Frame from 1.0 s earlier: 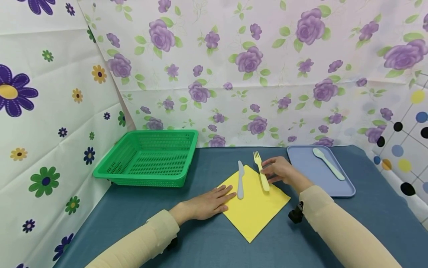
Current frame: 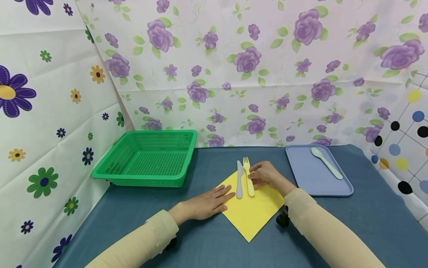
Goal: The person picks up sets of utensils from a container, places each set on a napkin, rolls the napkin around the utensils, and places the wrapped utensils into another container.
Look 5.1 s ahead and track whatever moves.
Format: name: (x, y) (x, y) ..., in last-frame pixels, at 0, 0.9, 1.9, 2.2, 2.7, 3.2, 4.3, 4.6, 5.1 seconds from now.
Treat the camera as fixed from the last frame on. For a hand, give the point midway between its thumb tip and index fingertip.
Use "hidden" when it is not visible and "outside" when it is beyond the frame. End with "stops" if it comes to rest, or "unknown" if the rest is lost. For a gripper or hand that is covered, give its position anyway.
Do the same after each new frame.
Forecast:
right hand: (245, 172) (241, 176) (242, 176) (242, 176) (243, 176) (246, 172) (272, 162) (277, 160) (291, 157)

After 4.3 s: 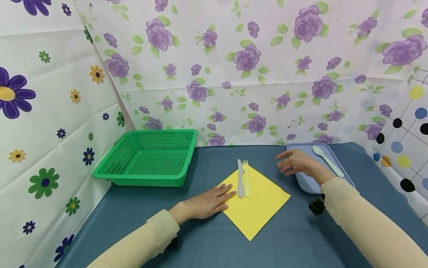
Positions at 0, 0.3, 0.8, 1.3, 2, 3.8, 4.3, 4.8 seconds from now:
right hand: (273, 160) (278, 158) (292, 156) (303, 153) (319, 152) unknown

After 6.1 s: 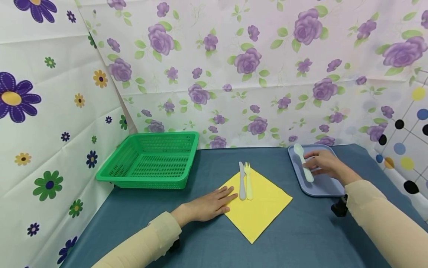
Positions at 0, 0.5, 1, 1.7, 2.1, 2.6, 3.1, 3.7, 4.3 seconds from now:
pale green plastic spoon: (304, 163) (293, 165) (286, 167) (276, 170) (271, 172) (266, 173) (260, 175) (258, 177) (256, 179)
right hand: (297, 160) (287, 163) (280, 165) (271, 167) (266, 169) (261, 170) (256, 172) (254, 174) (251, 177)

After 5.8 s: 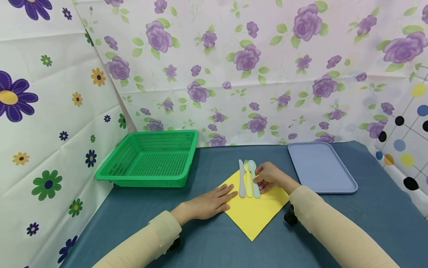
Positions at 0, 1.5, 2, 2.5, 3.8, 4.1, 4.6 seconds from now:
right hand: (250, 177) (250, 177) (251, 176) (251, 176) (260, 174) (260, 176) (260, 183)

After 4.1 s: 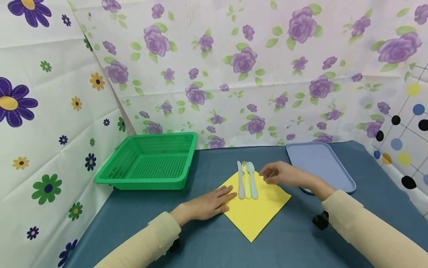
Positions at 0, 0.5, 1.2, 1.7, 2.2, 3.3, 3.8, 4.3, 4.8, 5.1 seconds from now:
left hand: (230, 199) (230, 198) (231, 199) (234, 207) (234, 213) (232, 208) (231, 212) (230, 210) (231, 209) (231, 207)
right hand: (258, 177) (258, 184) (261, 200) (260, 212) (259, 217) (257, 213) (257, 210) (258, 211) (260, 213) (260, 208)

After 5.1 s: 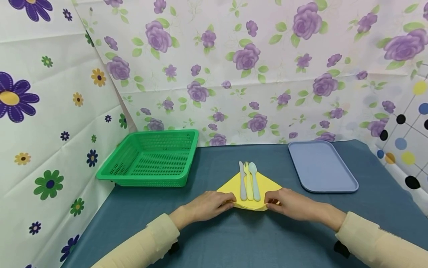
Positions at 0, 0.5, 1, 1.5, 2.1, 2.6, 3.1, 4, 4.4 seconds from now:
yellow napkin: (251, 199) (251, 197) (251, 190) (251, 186) (251, 187) (252, 187) stops
left hand: (232, 205) (232, 198) (232, 189) (232, 183) (234, 180) (243, 190) stops
right hand: (261, 206) (261, 199) (262, 189) (260, 181) (258, 181) (259, 181) (259, 181) (248, 179) (253, 184)

